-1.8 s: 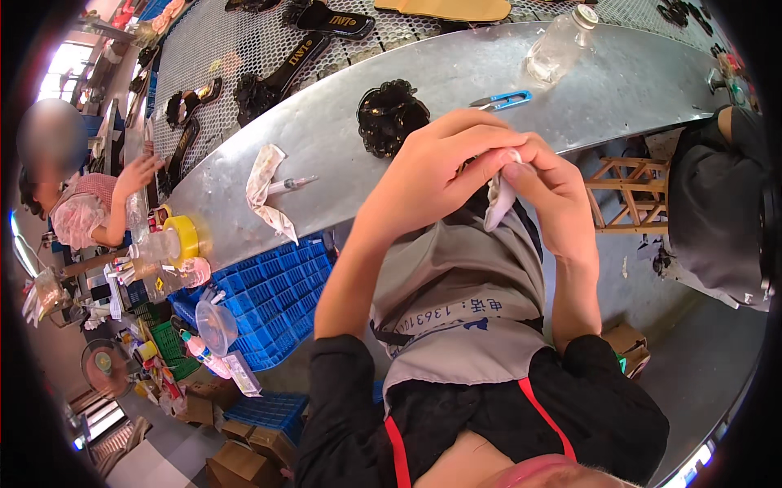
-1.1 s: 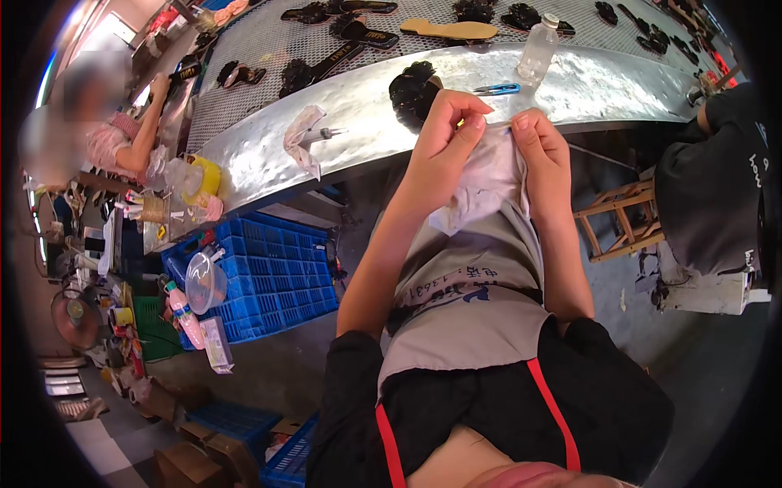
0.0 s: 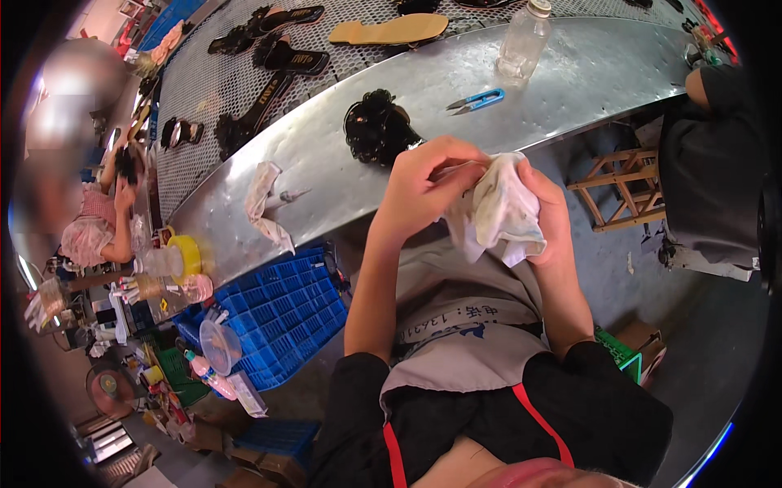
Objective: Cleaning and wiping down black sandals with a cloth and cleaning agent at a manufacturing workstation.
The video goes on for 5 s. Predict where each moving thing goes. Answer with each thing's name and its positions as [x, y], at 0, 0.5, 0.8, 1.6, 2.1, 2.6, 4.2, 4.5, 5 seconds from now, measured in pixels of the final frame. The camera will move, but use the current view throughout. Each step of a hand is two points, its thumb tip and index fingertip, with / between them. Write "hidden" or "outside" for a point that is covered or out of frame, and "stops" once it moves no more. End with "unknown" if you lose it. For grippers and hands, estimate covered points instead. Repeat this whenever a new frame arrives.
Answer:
white wiping cloth: [501, 210] [548, 115] [561, 4] [557, 14] [563, 17] [561, 15] [555, 20] [453, 166] [404, 184]
black sandal with flower: [391, 134] [391, 134] [391, 134] [391, 134] [391, 134] [391, 134] [423, 168] [395, 176] [362, 173]
white rag with syringe: [265, 204] [265, 204] [265, 204] [322, 206] [185, 219] [204, 215] [206, 236] stops
clear plastic bottle: [523, 43] [523, 43] [523, 43] [517, 51] [523, 48] [524, 48] [489, 29] stops
left hand: [479, 175]/[482, 156] [519, 212]/[533, 181] [464, 241]/[477, 222] [343, 228]/[331, 208] [185, 234]/[178, 227] [211, 221]/[195, 214] [406, 123]/[392, 111] [369, 157]/[353, 128] [361, 166]/[344, 144]
right hand: [524, 160]/[488, 164] [548, 95]/[530, 96] [570, 17]/outside [550, 16]/[547, 1] [547, 18]/[551, 6] [540, 18]/[557, 12] [521, 28]/[531, 6] [445, 186]/[442, 164] [406, 209]/[396, 178]

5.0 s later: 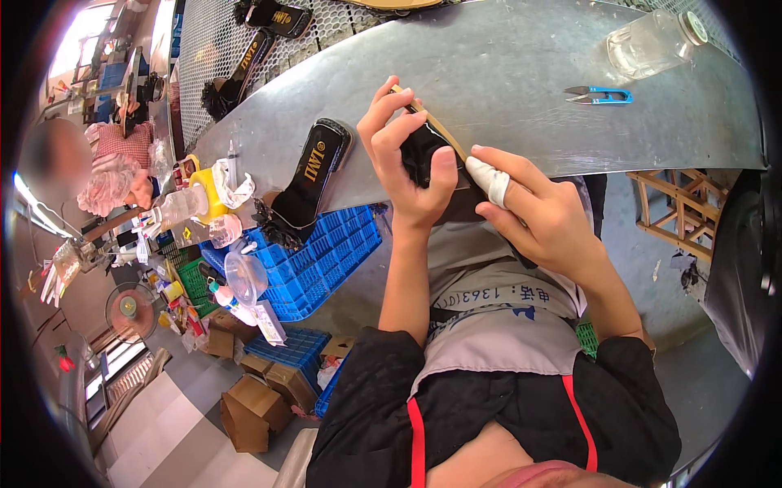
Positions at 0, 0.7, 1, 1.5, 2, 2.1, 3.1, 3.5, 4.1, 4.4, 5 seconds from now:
white wiping cloth: [490, 182] [505, 210] [506, 208] [482, 186] [499, 210] [492, 196] [548, 227] [564, 249] [534, 85] [688, 197] [712, 58]
black sandal with flower: [442, 159] [451, 157] [454, 159] [439, 149] [453, 167] [453, 167] [480, 173] [498, 158] outside stops
black sandal with flower: [305, 183] [305, 183] [305, 183] [305, 183] [305, 183] [305, 183] [305, 183] [305, 183] [305, 183] [306, 185] [352, 187]
left hand: [440, 145]/[423, 112] [445, 138]/[426, 115] [444, 142]/[421, 119] [436, 143]/[418, 119] [435, 148]/[421, 122] [436, 150]/[421, 123] [451, 137]/[431, 112] [431, 186]/[378, 109] [342, 232]/[315, 213] [291, 232]/[267, 231] [327, 211]/[262, 189]
right hand: [485, 212]/[482, 173] [505, 234]/[496, 197] [512, 229]/[498, 192] [504, 222]/[485, 183] [503, 232]/[498, 202] [499, 227]/[494, 195] [532, 255]/[538, 221] [548, 233]/[538, 200] [543, 18]/[501, 28] [731, 221]/[703, 195] [684, 39]/[700, 30]

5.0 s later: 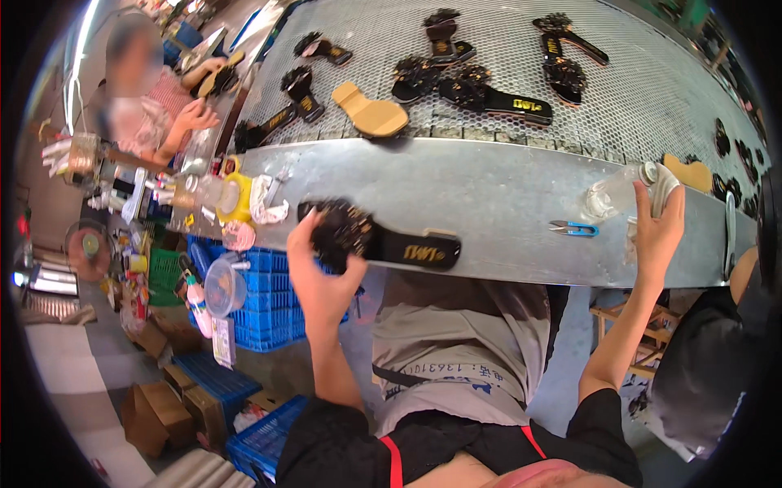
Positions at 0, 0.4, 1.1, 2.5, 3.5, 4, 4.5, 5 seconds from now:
white wiping cloth: [660, 193] [651, 183] [679, 187] [463, 246] [470, 245] [440, 269] [457, 258] [459, 249]
black sandal with flower: [379, 242] [445, 202] stops
clear plastic bottle: [615, 193] [609, 194] [636, 193] [621, 191] stops
left hand: [350, 252]/[315, 210] [395, 210]/[380, 170] [412, 232]/[427, 196] [428, 208]/[416, 166] [430, 209]/[418, 167] unknown
right hand: [640, 183]/[656, 173] [632, 177]/[646, 171] [670, 175]/[677, 171] [472, 262]/[460, 239] [474, 266]/[463, 242] [459, 285]/[450, 265] [462, 279]/[455, 258] [466, 271]/[462, 255]

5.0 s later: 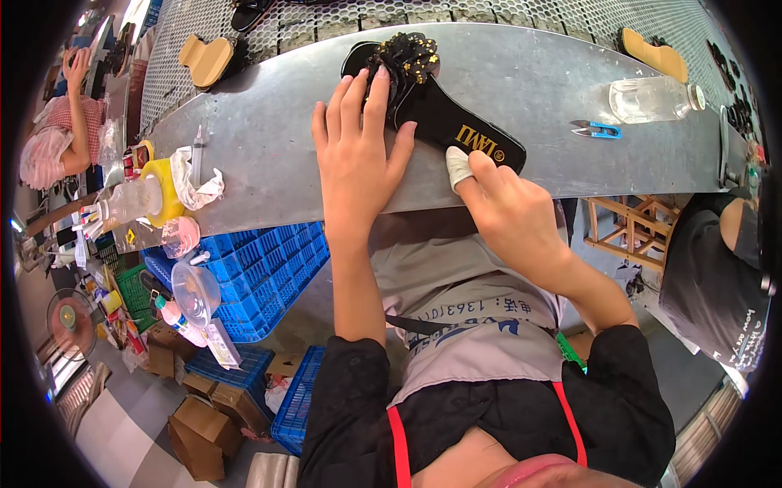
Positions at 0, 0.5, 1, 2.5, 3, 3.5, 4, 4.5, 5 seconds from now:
white wiping cloth: [459, 167] [462, 159] [455, 186] [445, 171] [454, 160] [449, 176] [436, 175] [499, 194] [535, 163]
right hand: [475, 194]/[467, 175] [475, 193]/[462, 165] [477, 212]/[461, 186] [462, 204]/[452, 175] [472, 193]/[458, 155] [466, 208]/[451, 171] [445, 202]/[443, 182] [501, 217]/[492, 188] [495, 184]/[527, 150]

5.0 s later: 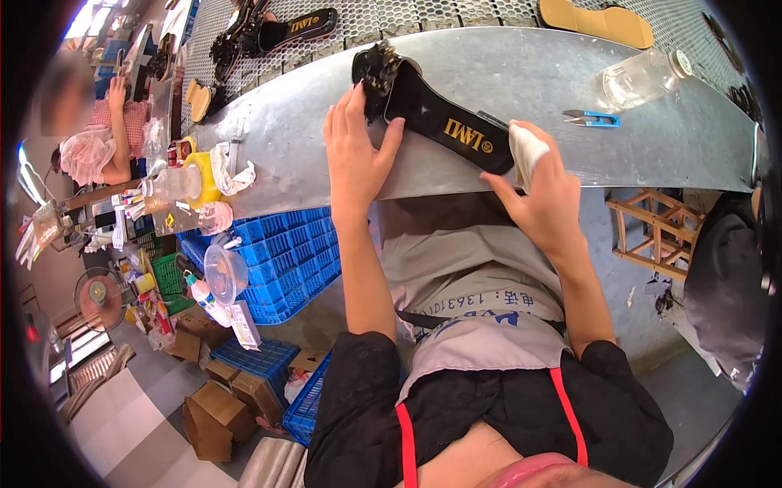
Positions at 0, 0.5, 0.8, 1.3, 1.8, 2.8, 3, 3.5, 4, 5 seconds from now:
white wiping cloth: [527, 152] [503, 209] [477, 227] [475, 228] [501, 242] [468, 112] [472, 101] [479, 105] [476, 105] [465, 124]
black sandal with flower: [435, 112] [426, 123] [418, 125] [415, 127] [431, 138] [438, 182] [444, 182] stops
left hand: [399, 120]/[360, 81] [401, 121]/[361, 86] [396, 122]/[366, 102] [394, 123]/[366, 104] [358, 84]/[367, 64] [421, 50]/[423, 104] [431, 49]/[437, 99] [438, 51]/[438, 100] [439, 51]/[440, 102] [435, 52]/[432, 103]
right hand: [491, 174]/[516, 139] [491, 202]/[483, 193] [469, 217]/[460, 213] [468, 220]/[458, 216] [486, 234]/[478, 231] [449, 131]/[447, 105] [450, 119]/[450, 87] [457, 121]/[455, 95] [457, 119]/[456, 98] [480, 130]/[440, 114]

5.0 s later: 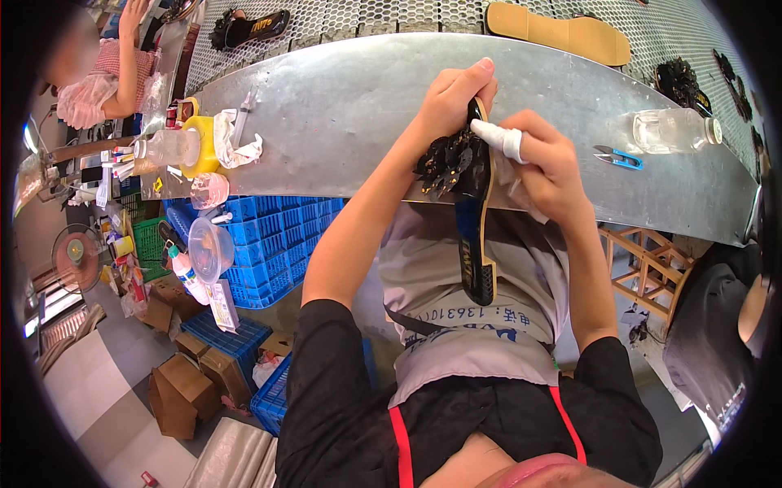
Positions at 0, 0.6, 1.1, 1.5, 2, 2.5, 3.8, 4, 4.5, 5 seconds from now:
white wiping cloth: [503, 142] [493, 138] [489, 117] [594, 194] [718, 211] [713, 135] [724, 155] [710, 138] [647, 220] [555, 263]
black sandal with flower: [469, 198] [463, 198] [462, 197] [457, 190] [448, 192] [466, 146] [463, 145] [457, 146] [444, 155] [485, 128]
left hand: [485, 61]/[471, 112] [477, 54]/[472, 114] [475, 53]/[469, 113] [471, 50]/[468, 114] [460, 54]/[453, 111] [497, 64]/[482, 64] [534, 77]/[530, 74] [518, 64]/[513, 59] [495, 47]/[492, 38] [509, 28]/[507, 18]
right hand: [515, 150]/[482, 127] [512, 153]/[478, 128] [507, 132]/[477, 104] [605, 209]/[595, 178] [726, 202]/[731, 180] [688, 113]/[705, 117] [716, 138]/[720, 139] [692, 120]/[706, 121] [657, 208]/[645, 192] [547, 254]/[539, 260]

